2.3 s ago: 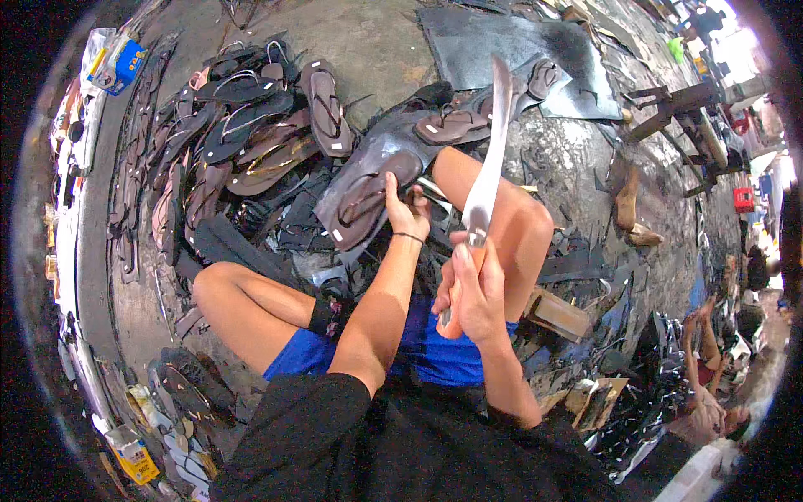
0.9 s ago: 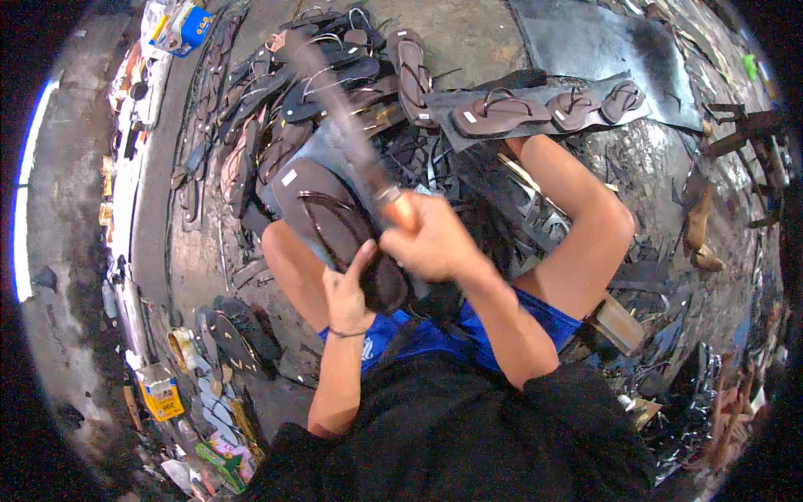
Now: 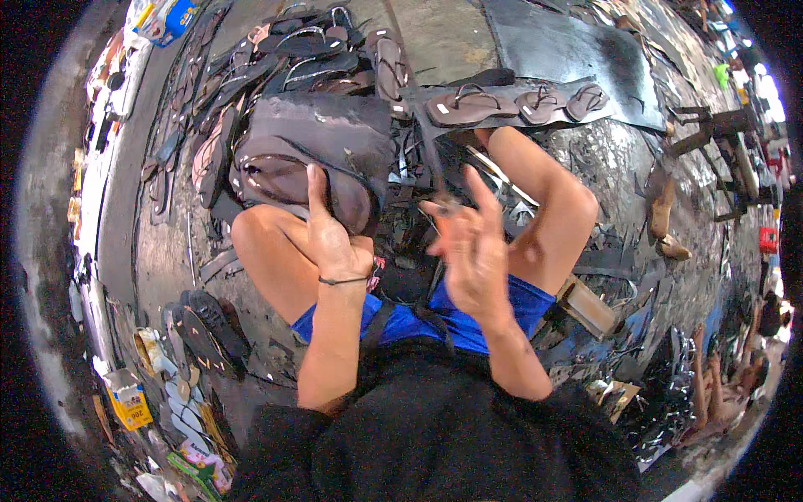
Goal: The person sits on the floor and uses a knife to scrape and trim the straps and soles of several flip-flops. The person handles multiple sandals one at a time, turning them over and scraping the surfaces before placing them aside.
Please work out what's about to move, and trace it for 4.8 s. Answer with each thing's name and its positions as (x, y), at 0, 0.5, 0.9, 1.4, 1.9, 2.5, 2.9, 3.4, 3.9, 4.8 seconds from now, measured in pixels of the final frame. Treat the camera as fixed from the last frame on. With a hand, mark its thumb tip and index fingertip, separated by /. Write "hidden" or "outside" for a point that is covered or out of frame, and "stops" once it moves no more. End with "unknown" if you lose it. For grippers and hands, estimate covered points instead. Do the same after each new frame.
long curved knife with orange handle: (430, 157) (429, 263) (381, 269) (372, 273) (330, 230) (340, 169) (336, 219) (332, 267) (367, 313) (351, 182)
brown flip-flop with dark rubber sole: (301, 182) (327, 211) (320, 231) (321, 238) (324, 241) (332, 281) (294, 297) (318, 319) (305, 330) (313, 266)
left hand: (318, 169)/(339, 159) (332, 202)/(351, 190) (325, 239)/(343, 222) (323, 250)/(339, 233) (316, 248)/(340, 248) (358, 320)/(351, 300) (247, 234)/(262, 220) (278, 266)/(279, 244) (289, 302)/(279, 258) (327, 412)/(326, 353)
right hand: (433, 230)/(442, 214) (476, 314)/(481, 294) (435, 310)/(438, 287) (423, 312)/(425, 293) (379, 276)/(385, 266) (336, 200)/(343, 214) (404, 274)/(401, 253) (399, 305)/(398, 281) (450, 330)/(442, 308) (408, 272)/(384, 228)

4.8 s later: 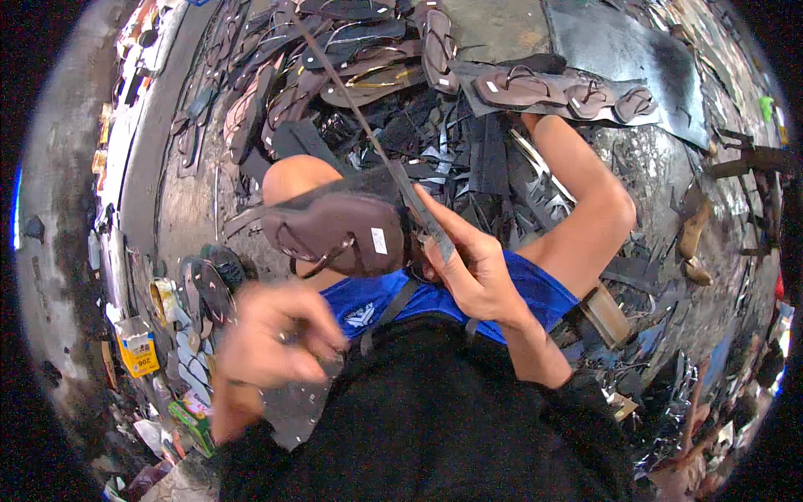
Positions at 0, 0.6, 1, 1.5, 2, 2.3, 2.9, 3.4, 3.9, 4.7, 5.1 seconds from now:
long curved knife with orange handle: (380, 151) (436, 266) (409, 261) (383, 268) (345, 214) (333, 174) (423, 259) (414, 273) (382, 271) (345, 235) (384, 150)
brown flip-flop with dark rubber sole: (334, 233) (359, 222) (358, 254) (349, 254) (344, 248) (344, 250) (337, 229) (331, 268) (331, 300) (349, 300) (343, 218)
left hand: (332, 382)/(339, 322) (343, 228)/(361, 212) (350, 269)/(370, 255) (342, 272)/(364, 263) (327, 262)/(354, 253) (328, 268)/(355, 261) (358, 256)/(356, 237) (278, 211)/(294, 204) (304, 243)/(326, 235) (386, 282)/(389, 235) (336, 230)/(369, 220)
right hand: (431, 248)/(411, 201) (484, 330)/(488, 311) (443, 294)/(446, 276) (436, 310)/(436, 291) (381, 247)/(378, 218) (356, 186)/(368, 181) (393, 275)/(411, 246) (413, 283)/(417, 252) (447, 301)/(445, 277) (407, 239)/(384, 213) (428, 250)/(420, 212)

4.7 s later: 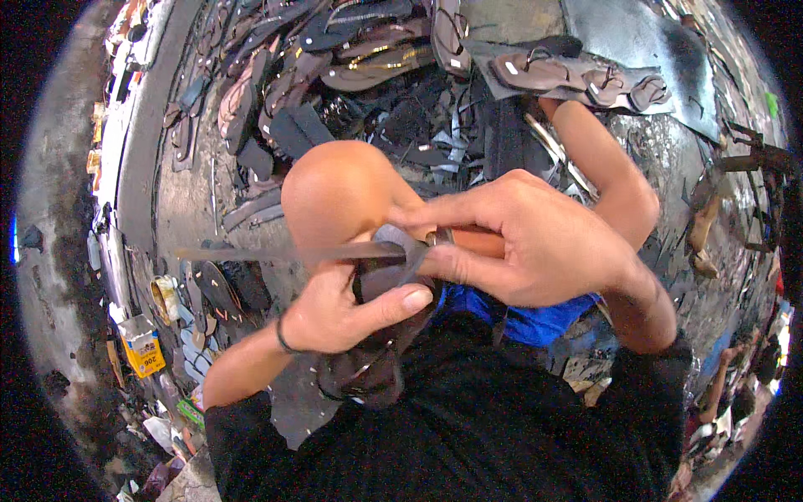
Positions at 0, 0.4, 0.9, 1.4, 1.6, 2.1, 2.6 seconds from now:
long curved knife with orange handle: (370, 250) (411, 147) (424, 270) (386, 212) (333, 263) (650, 175) (582, 173)
brown flip-flop with dark rubber sole: (374, 320) (363, 223) (364, 226) (375, 206) (358, 188) (365, 174) (395, 192)
left hand: (417, 301)/(416, 245) (354, 238)/(391, 224) (365, 239)/(371, 212) (394, 228)/(398, 211) (387, 215)/(390, 185) (318, 200)/(382, 144) (366, 208)/(405, 179)
right hand: (443, 256)/(416, 225) (458, 261)/(452, 219) (478, 313)/(485, 290) (430, 280)/(446, 257) (413, 283)/(429, 253) (638, 234)/(593, 229) (480, 200)/(483, 219)

